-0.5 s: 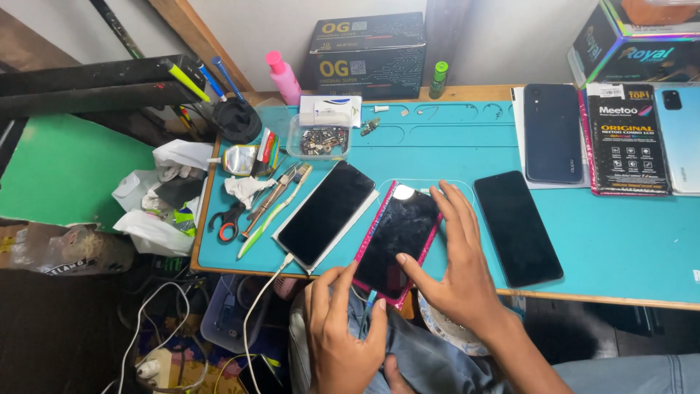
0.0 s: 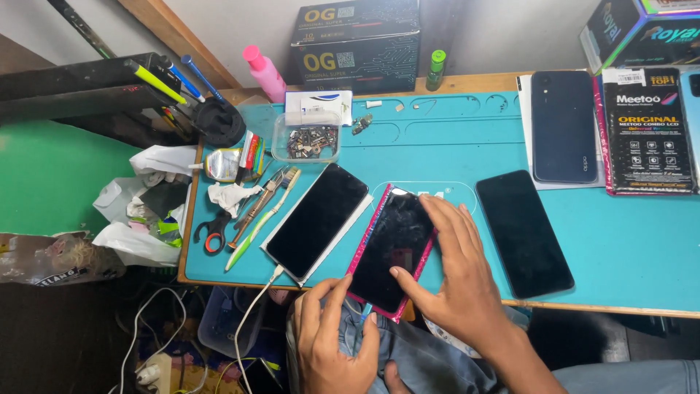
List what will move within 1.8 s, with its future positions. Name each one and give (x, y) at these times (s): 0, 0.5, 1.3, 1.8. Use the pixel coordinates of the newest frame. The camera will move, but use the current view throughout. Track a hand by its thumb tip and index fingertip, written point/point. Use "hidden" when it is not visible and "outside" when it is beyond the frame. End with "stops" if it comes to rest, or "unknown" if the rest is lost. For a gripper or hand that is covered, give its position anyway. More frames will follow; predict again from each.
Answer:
left hand: (370, 313)/(351, 276) (367, 324)/(345, 317) outside outside
right hand: (394, 270)/(420, 200) (395, 267)/(420, 197) (411, 250)/(431, 201) unknown

